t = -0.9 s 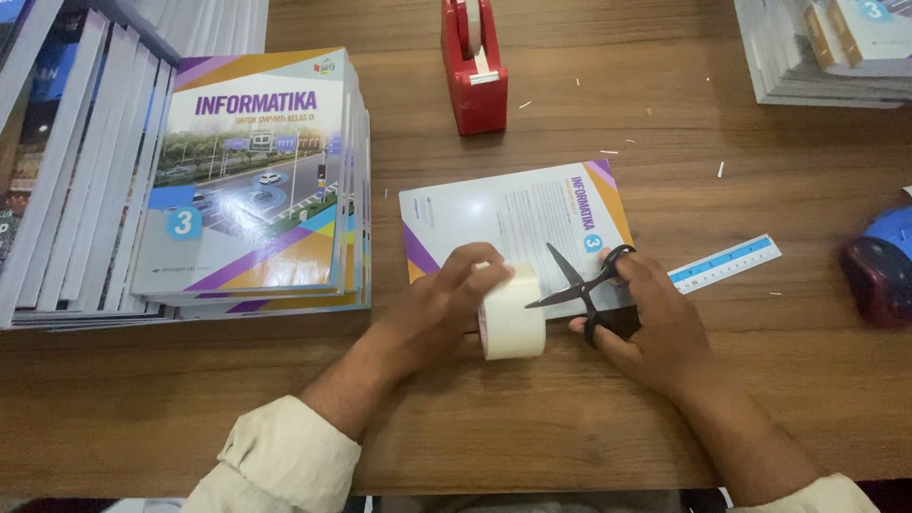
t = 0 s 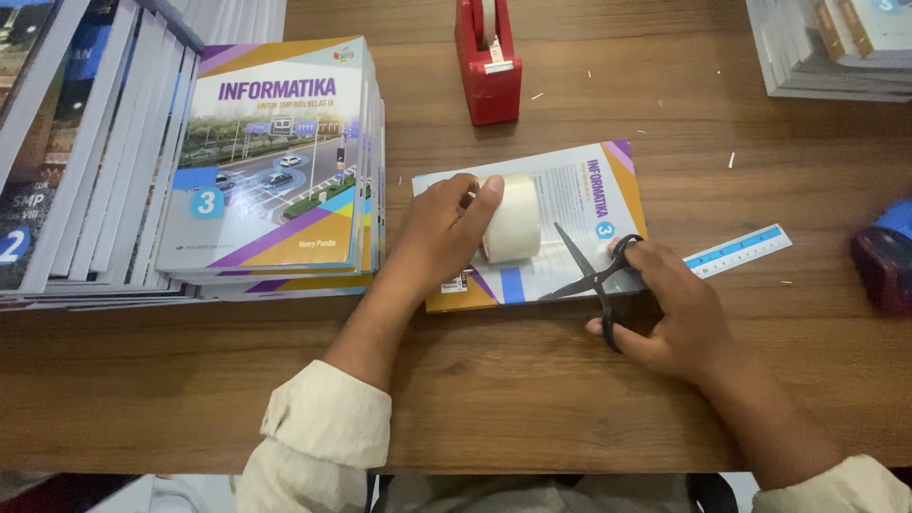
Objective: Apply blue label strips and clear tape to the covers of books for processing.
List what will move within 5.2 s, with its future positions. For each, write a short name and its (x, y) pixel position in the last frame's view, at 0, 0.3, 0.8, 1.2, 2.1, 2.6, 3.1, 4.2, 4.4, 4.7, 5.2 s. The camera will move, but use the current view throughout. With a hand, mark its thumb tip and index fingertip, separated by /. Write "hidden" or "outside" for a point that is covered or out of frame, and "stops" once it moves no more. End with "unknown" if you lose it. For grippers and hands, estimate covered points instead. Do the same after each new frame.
roll of clear packing tape: (510, 218) (510, 216) (515, 221) (512, 221) (507, 224) (506, 223) (507, 223) (506, 224) (503, 220) (483, 196) (551, 177)
black-handled scissors: (594, 281) (589, 291) (584, 312) (592, 310) (581, 274) (563, 274) (563, 273) (564, 274) (572, 271) (653, 210) (693, 160)
left hand: (500, 178)/(488, 204) (495, 176)/(471, 223) (501, 182)/(497, 213) (497, 177)/(488, 222) (488, 177)/(475, 220) (488, 176)/(476, 219) (490, 176)/(477, 219) (488, 174)/(475, 225) (479, 169)/(474, 225) (457, 170)/(465, 186) (578, 193)/(530, 117)
right hand: (594, 323)/(612, 255) (615, 337)/(615, 255) (621, 346)/(602, 270) (639, 340)/(614, 266) (619, 309)/(640, 269) (599, 311)/(618, 267) (608, 294)/(623, 266) (616, 283)/(630, 268) (607, 297)/(640, 268) (666, 240)/(679, 208) (709, 201)/(735, 181)

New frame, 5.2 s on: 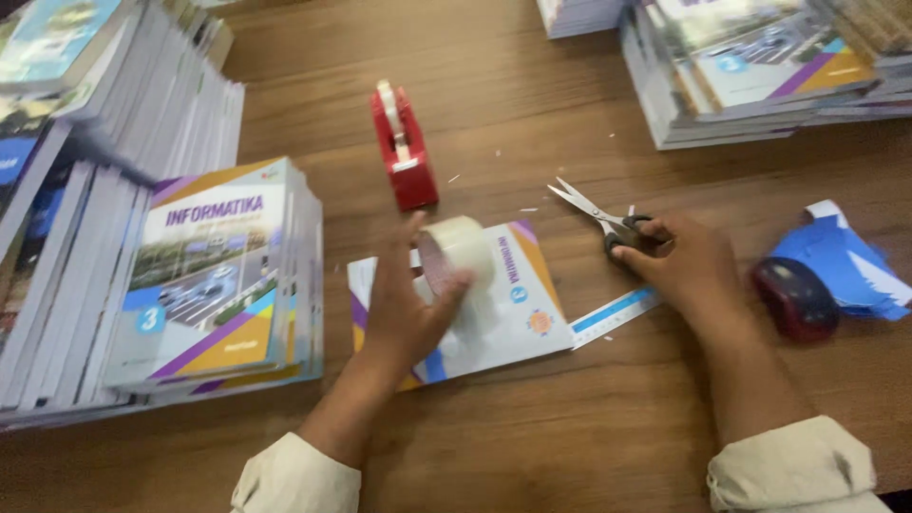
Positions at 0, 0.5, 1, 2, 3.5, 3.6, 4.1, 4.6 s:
Informatika textbook with blue spine label: (463, 306) (463, 306) (455, 331) (471, 312) (473, 297) (471, 294) (461, 284) (491, 247)
roll of clear packing tape: (456, 258) (594, 219) stops
black-handled scissors: (601, 218) (633, 225) (638, 235) stops
blue and white ruler: (620, 313) (620, 313) (603, 326) (585, 297) stops
left hand: (467, 274)/(421, 214) (622, 244)/(605, 171) (471, 310)/(442, 266) (448, 323)/(404, 272) (457, 323)/(426, 285) (450, 322)/(441, 284) (422, 275)/(429, 301) (443, 282)/(433, 292)
right hand: (621, 253)/(642, 231) (637, 235)/(658, 225) (603, 262)/(616, 236) (502, 396)/(512, 311) (529, 340)/(563, 282) (514, 359)/(544, 304) (519, 266)/(515, 255) (539, 249)/(538, 230)

